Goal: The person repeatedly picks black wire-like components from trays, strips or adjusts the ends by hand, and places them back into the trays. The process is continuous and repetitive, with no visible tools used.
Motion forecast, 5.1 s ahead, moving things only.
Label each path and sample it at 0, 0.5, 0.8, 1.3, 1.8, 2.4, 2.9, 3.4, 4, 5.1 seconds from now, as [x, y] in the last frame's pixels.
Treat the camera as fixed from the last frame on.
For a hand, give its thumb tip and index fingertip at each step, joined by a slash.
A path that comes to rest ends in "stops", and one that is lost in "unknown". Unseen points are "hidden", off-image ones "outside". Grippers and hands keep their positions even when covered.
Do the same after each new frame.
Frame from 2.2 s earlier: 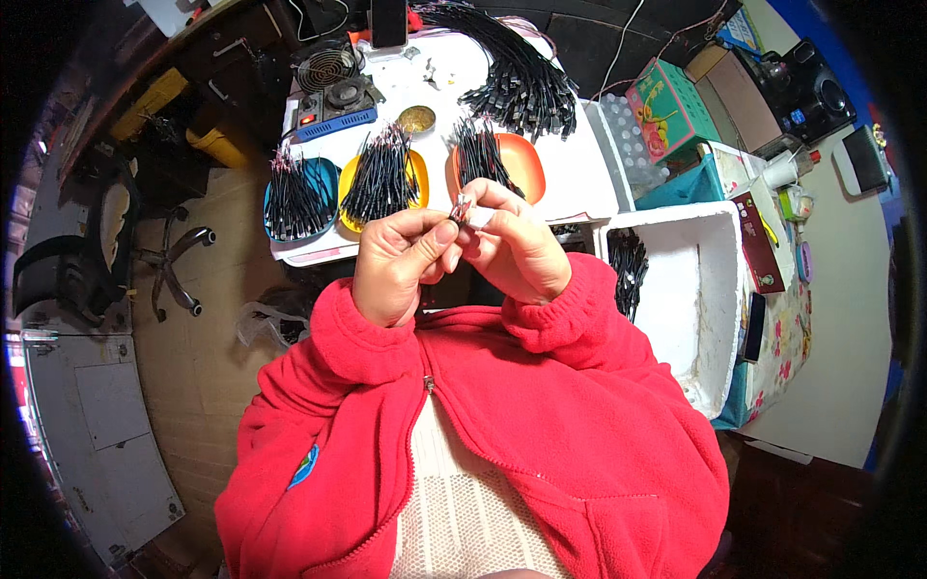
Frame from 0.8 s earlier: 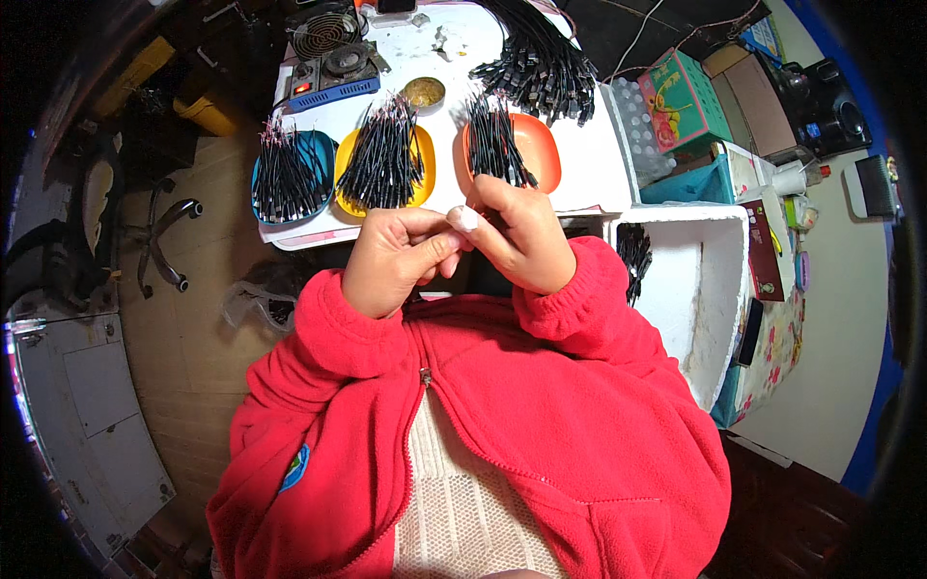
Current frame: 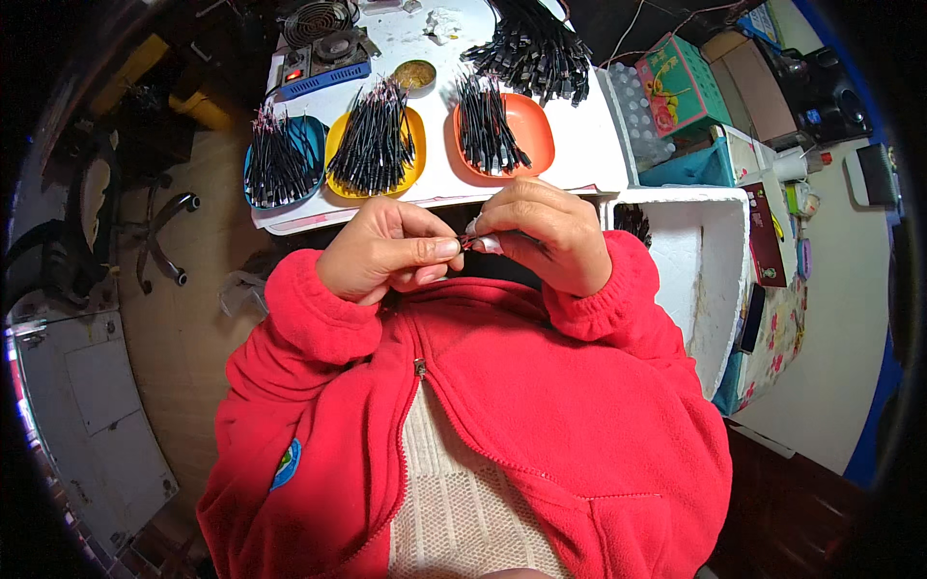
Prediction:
black multi-lead cable bundle: [463, 242] [470, 229] [468, 234] [466, 236] [462, 240] [458, 249] [453, 260] [439, 255] [462, 274] [453, 271]
left hand: [452, 247]/[458, 263] [453, 245]/[455, 229] [458, 245]/[459, 241] [459, 247]/[459, 246] [449, 254]/[451, 241] [445, 257]/[451, 256] [439, 264]/[450, 255] [421, 260]/[436, 251] [444, 278]/[448, 265] [428, 269]/[453, 265]
right hand: [486, 247]/[483, 227] [484, 228]/[477, 231] [488, 244]/[493, 226] [487, 244]/[489, 223] [479, 240]/[477, 236] [475, 251]/[476, 230] [479, 261]/[473, 255] [511, 226]/[510, 211] [476, 264]/[466, 265] [471, 270]/[471, 256]

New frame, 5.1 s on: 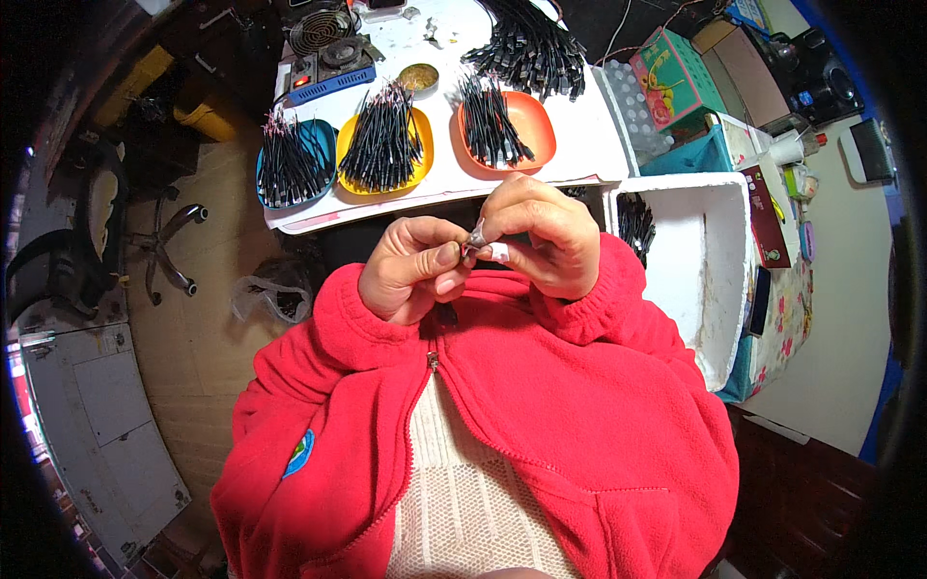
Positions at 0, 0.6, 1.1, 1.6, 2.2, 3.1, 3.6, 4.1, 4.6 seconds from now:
black multi-lead cable bundle: [466, 250] [461, 240] [433, 144] [337, 207] [338, 217] [319, 218] [314, 226] [310, 231] [407, 82]
left hand: [443, 249]/[466, 245] [449, 253]/[463, 237] [429, 148]/[433, 141] [402, 89]/[404, 88] [404, 90]/[405, 89] [329, 65]/[329, 60] [324, 61]/[323, 60] [323, 61]/[323, 60] [404, 87]/[400, 80]
right hand: [483, 250]/[483, 234] [474, 248]/[476, 231] [492, 157]/[486, 149] [487, 161]/[481, 172] [484, 163]/[476, 171] [483, 168]/[478, 178] [482, 168]/[476, 176] [481, 168]/[474, 177] [452, 164]/[440, 144]

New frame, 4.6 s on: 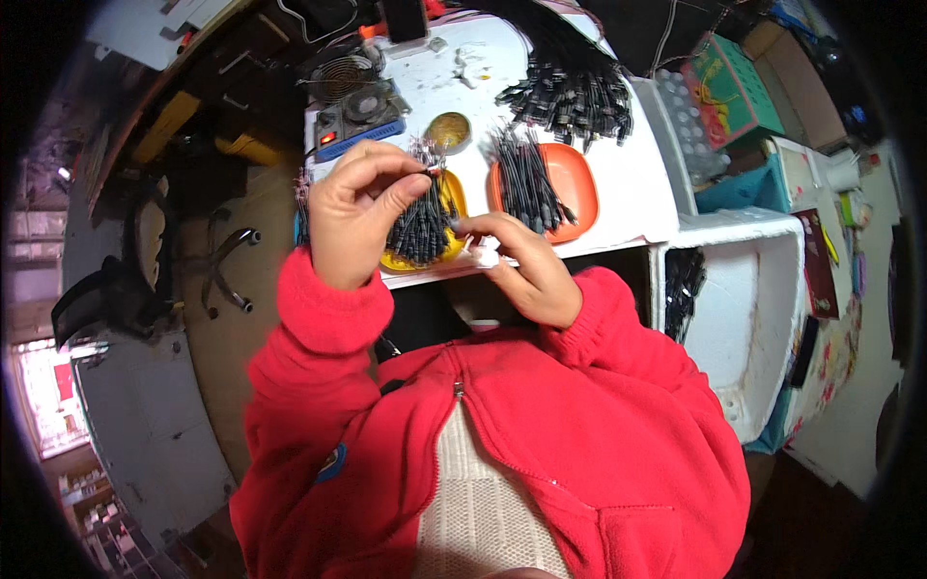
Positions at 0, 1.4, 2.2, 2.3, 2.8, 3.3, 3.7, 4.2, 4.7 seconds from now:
black multi-lead cable bundle: [423, 174] [681, 285] hidden hidden hidden hidden hidden hidden hidden
short black cable: hidden [330, 252] [340, 239] [354, 256] [426, 271] [446, 277] [457, 269] [468, 279] [475, 275]
short black cable: hidden hidden [456, 199] [455, 199] [435, 271] [449, 282] [460, 269] [470, 279] [477, 275]
left hand: [420, 180]/[416, 171] [337, 225]/[336, 223] [324, 209]/[332, 203] [340, 218]/[352, 214] [408, 243]/[424, 237] [437, 262]/[453, 251] [447, 274]/[460, 268] [453, 282]/[474, 283] [466, 287]/[482, 274]
right hand: [480, 258]/[468, 232] [684, 271]/[693, 280] [455, 190]/[468, 190] [454, 186]/[468, 184] [451, 298]/[460, 289] [468, 303]/[481, 299] [474, 273]/[476, 260] [483, 270]/[477, 260] [486, 261]/[479, 256]

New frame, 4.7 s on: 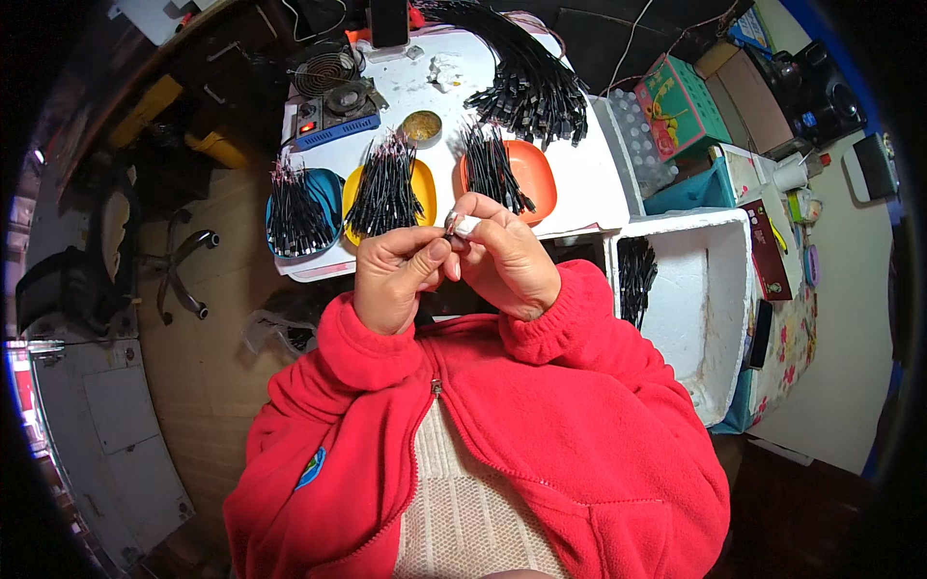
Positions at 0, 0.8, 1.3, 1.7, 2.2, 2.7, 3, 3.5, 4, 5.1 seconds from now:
short black cable: [450, 236] [450, 220] [457, 221] [465, 219] [480, 213] [484, 224] [464, 216] [443, 215] [411, 162] [467, 232]
short black cable: hidden [507, 174] [474, 201] [472, 239] [481, 213] hidden hidden hidden hidden hidden
long black USB cable: hidden hidden hidden hidden hidden hidden [532, 80] [505, 80] [420, 199] hidden
left hand: [441, 247]/[456, 237] [446, 223]/[458, 223] [456, 184]/[468, 172] [463, 198]/[477, 189] [470, 213]/[485, 210] [479, 233]/[491, 237] [461, 217]/[470, 227] [445, 173]/[460, 180] [408, 122]/[425, 132] [452, 235]/[463, 227]
right hand: [461, 221]/[454, 218] [513, 167]/[517, 170] [494, 192]/[505, 187] [488, 214]/[496, 210] [501, 201]/[494, 196] [495, 212]/[486, 213] [531, 87]/[543, 92] [521, 113]/[533, 115] [450, 299]/[459, 289] [493, 219]/[482, 216]

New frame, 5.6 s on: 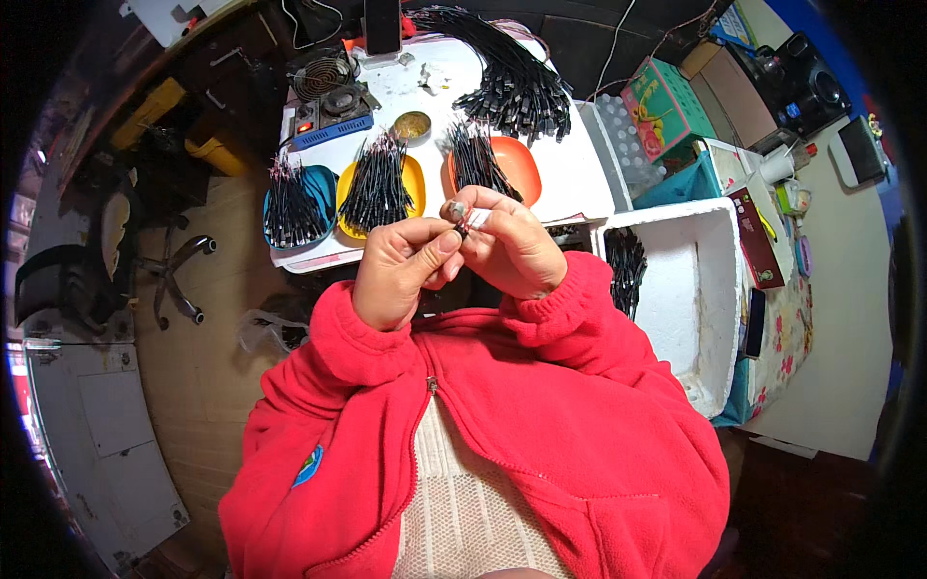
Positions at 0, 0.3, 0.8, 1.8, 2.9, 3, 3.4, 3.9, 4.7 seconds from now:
short black cable: [461, 230] [461, 238] [454, 243] [449, 240] [462, 273] stops
left hand: [450, 237]/[467, 240] [451, 245]/[466, 247] [450, 246]/[467, 255] [441, 251]/[454, 255] [452, 280]/[459, 294] [456, 282]/[462, 292] [452, 282]/[455, 275] stops
right hand: [477, 213]/[459, 212] [466, 215]/[449, 211] [456, 227]/[446, 217] [471, 205]/[460, 224] [478, 276]/[477, 260] [478, 275]/[481, 263] [481, 268]/[482, 257] [481, 266]/[475, 272] [474, 264]/[469, 269]

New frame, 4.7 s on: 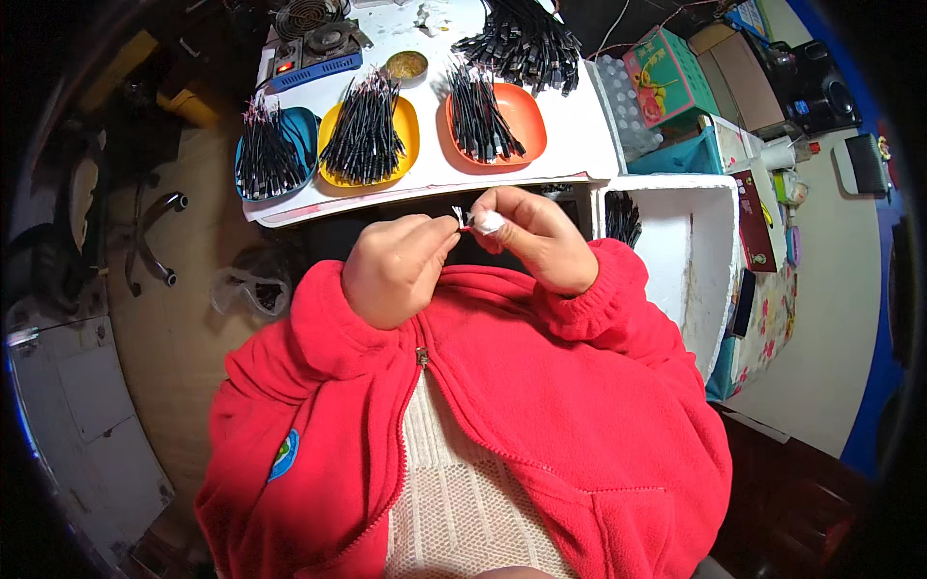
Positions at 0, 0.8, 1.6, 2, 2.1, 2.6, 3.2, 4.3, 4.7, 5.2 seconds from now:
short black cable: [463, 226] [442, 244] [451, 240] [465, 244] [457, 241] [469, 256] [451, 252] [454, 205] [451, 181] [340, 196]
left hand: [448, 242]/[455, 224] [427, 251]/[441, 243] [439, 244]/[451, 237] [447, 250]/[454, 240] [445, 246]/[455, 238] [450, 262]/[458, 250] [439, 256]/[454, 248] [434, 215]/[450, 199] [436, 188]/[446, 178] [397, 74]/[396, 71]
right hand: [480, 219]/[472, 225] [503, 226]/[504, 197] [479, 251]/[481, 223] [479, 232]/[469, 239] [476, 242]/[471, 230] [482, 250]/[476, 249] [486, 248]/[483, 227] [467, 217]/[473, 194] [460, 178]/[465, 171] [471, 146]/[464, 151]

